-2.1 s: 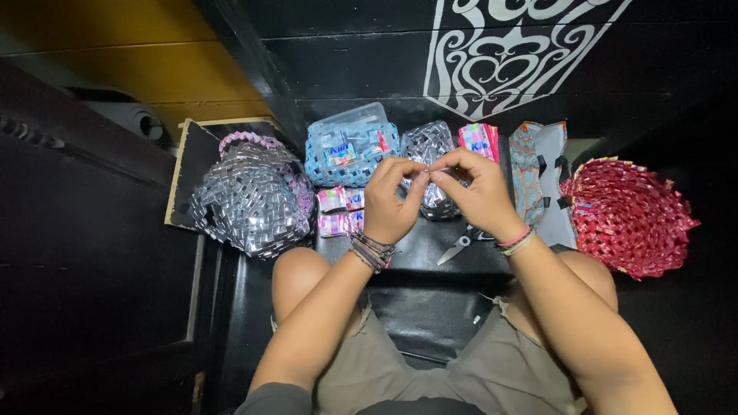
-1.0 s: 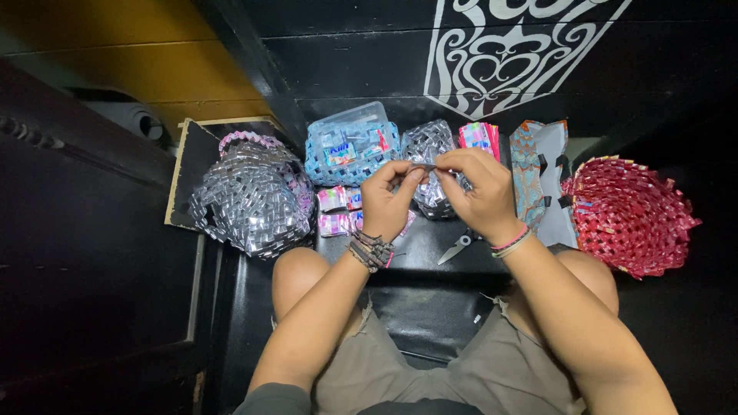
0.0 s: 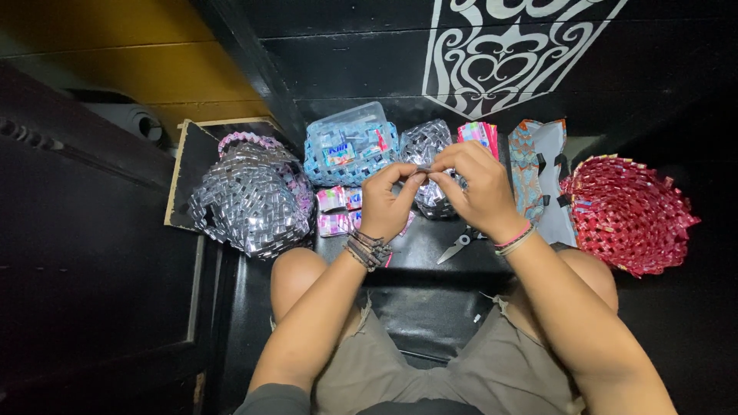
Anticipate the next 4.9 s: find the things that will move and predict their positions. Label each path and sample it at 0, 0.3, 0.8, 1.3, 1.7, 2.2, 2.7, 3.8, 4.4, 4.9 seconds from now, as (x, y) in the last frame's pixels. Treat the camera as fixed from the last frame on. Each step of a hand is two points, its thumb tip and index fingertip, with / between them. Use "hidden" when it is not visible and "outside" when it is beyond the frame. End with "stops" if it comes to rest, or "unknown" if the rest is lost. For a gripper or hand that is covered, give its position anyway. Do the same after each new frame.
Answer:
left hand: (421, 173)/(424, 175) (421, 173)/(426, 174) (425, 174)/(429, 177) (424, 175)/(428, 180) (425, 182)/(431, 186) (422, 174)/(427, 180) (413, 165)/(421, 169) (422, 169)/(421, 164) (414, 165)/(414, 170) (397, 159)/(413, 174)

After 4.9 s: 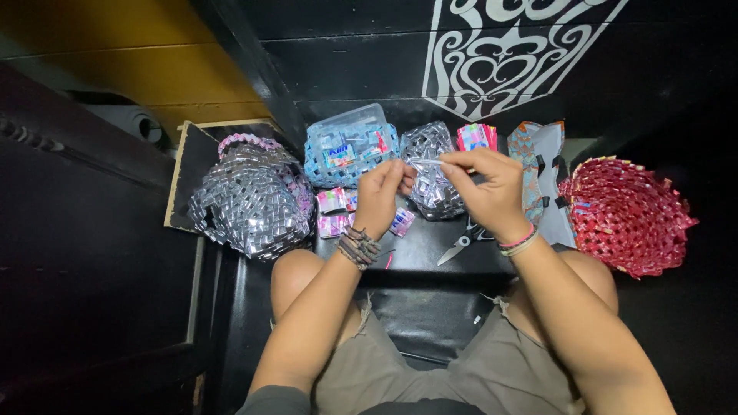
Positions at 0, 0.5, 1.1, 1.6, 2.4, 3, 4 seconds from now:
small folded silver foil wrapper strip: (426, 163) (422, 165) (428, 164) (431, 172) (437, 178) (441, 188) (442, 188)
left hand: (398, 162)/(413, 176) (422, 172)/(419, 172) (420, 169)/(420, 166) (427, 175)/(427, 170) (418, 179)/(424, 175) (419, 182)/(428, 187) (432, 190)/(426, 211)
right hand: (444, 165)/(440, 159) (431, 172)/(428, 167) (438, 165)/(438, 151) (434, 173)/(432, 161) (457, 180)/(450, 170) (461, 185)/(455, 181) (455, 166)/(440, 175)

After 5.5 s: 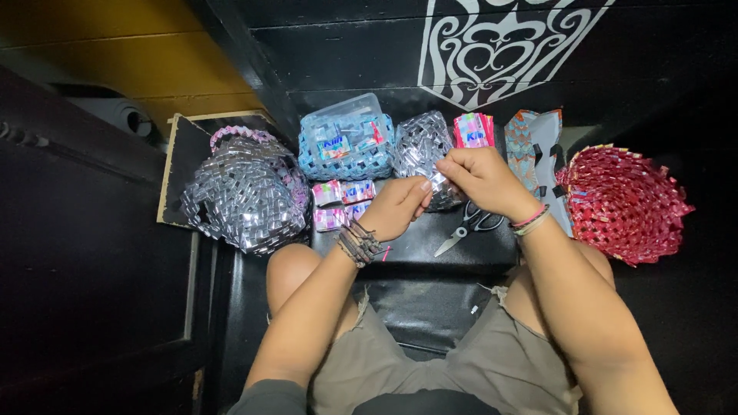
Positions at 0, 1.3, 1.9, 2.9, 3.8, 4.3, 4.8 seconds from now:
small folded silver foil wrapper strip: (437, 179) (438, 173) (439, 173) (413, 164) (409, 161) (401, 157) (420, 160)
left hand: (425, 181)/(422, 208) (433, 186)/(436, 204) (436, 184)/(439, 200) (412, 169)/(415, 169) (410, 164)/(415, 174) (402, 160)/(409, 173) (417, 170)/(417, 174)
right hand: (444, 165)/(448, 185) (446, 145)/(442, 176) (443, 153)/(447, 176) (435, 165)/(425, 147) (424, 164)/(418, 162) (424, 165)/(412, 163) (431, 171)/(431, 171)

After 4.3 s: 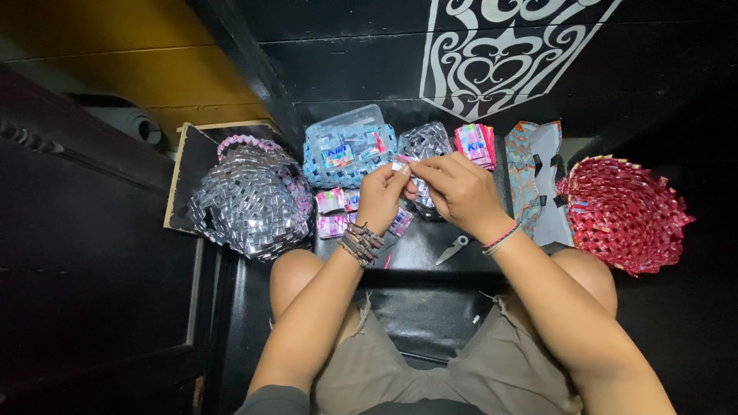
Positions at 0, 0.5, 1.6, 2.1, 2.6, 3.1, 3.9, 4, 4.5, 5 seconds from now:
small folded silver foil wrapper strip: (405, 165) (423, 167) (428, 172) (425, 174) (421, 175) (419, 166) (429, 152) (431, 151) (435, 156) (439, 165)
left hand: (405, 167)/(413, 180) (421, 177)/(420, 181) (415, 182)/(420, 173) (420, 186)/(422, 175) (414, 185)/(419, 175) (408, 167)/(418, 167) (408, 152)/(410, 145) (404, 149)/(402, 144) (417, 149)/(421, 148) (421, 162)/(434, 158)
right hand: (427, 172)/(415, 170) (434, 178)/(434, 178) (434, 176)/(433, 190) (433, 181)/(438, 193) (431, 182)/(431, 179) (426, 170)/(423, 155) (448, 151)/(448, 134) (451, 153)/(454, 134) (452, 152)/(451, 150) (450, 156)/(446, 154)

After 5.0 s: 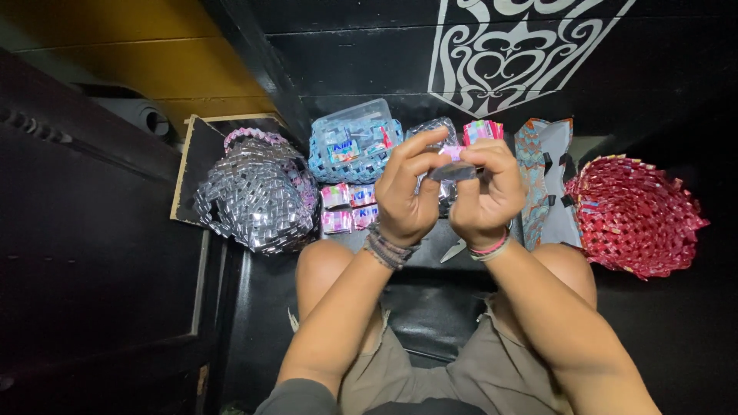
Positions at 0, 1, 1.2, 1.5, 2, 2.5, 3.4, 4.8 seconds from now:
small folded silver foil wrapper strip: (453, 164) (437, 234) (435, 224) (434, 202) (421, 192) (426, 188) (433, 192) (426, 178)
left hand: (436, 161)/(449, 157) (433, 241)/(420, 232) (430, 233)/(413, 227) (418, 200)/(415, 210) (414, 191)/(414, 197) (416, 190)/(423, 185) (415, 189)/(419, 196) (418, 183)/(425, 176)
right hand: (465, 155)/(461, 153) (455, 240)/(463, 240) (460, 230)/(461, 231) (452, 203)/(449, 204) (429, 197)/(426, 192) (437, 187)/(440, 190) (452, 178)/(450, 184) (434, 183)/(432, 180)

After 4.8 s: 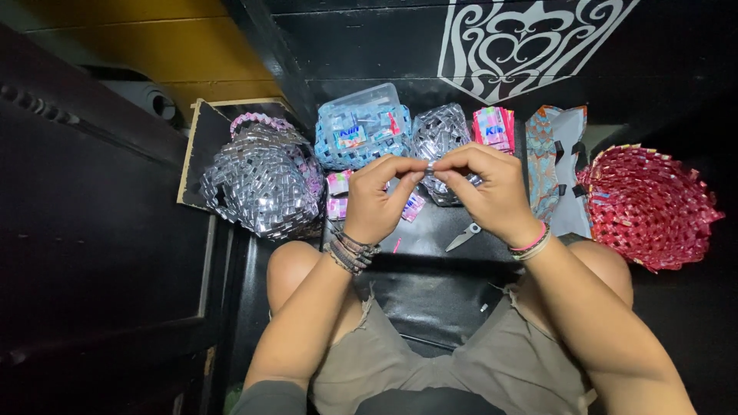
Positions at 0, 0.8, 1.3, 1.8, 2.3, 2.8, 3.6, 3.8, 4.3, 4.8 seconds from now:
small folded silver foil wrapper strip: (430, 167) (434, 168) (436, 158) (435, 157) (445, 156) (425, 162) (427, 164) (425, 165) (446, 164) (447, 152)
left hand: (421, 172)/(429, 165) (428, 173)/(427, 157) (431, 160)/(430, 159) (421, 154)/(431, 160) (431, 157)/(442, 162) (417, 147)/(436, 144) (421, 144)/(437, 144) (413, 140)/(433, 143) (428, 160)/(442, 124) (443, 160)/(444, 150)
right hand: (440, 172)/(436, 169) (452, 176)/(456, 171) (438, 166)/(441, 148) (449, 153)/(446, 152) (456, 155)/(451, 151) (432, 168)/(432, 159) (429, 175)/(429, 194) (428, 176)/(430, 196) (465, 166)/(468, 186) (452, 153)/(452, 149)

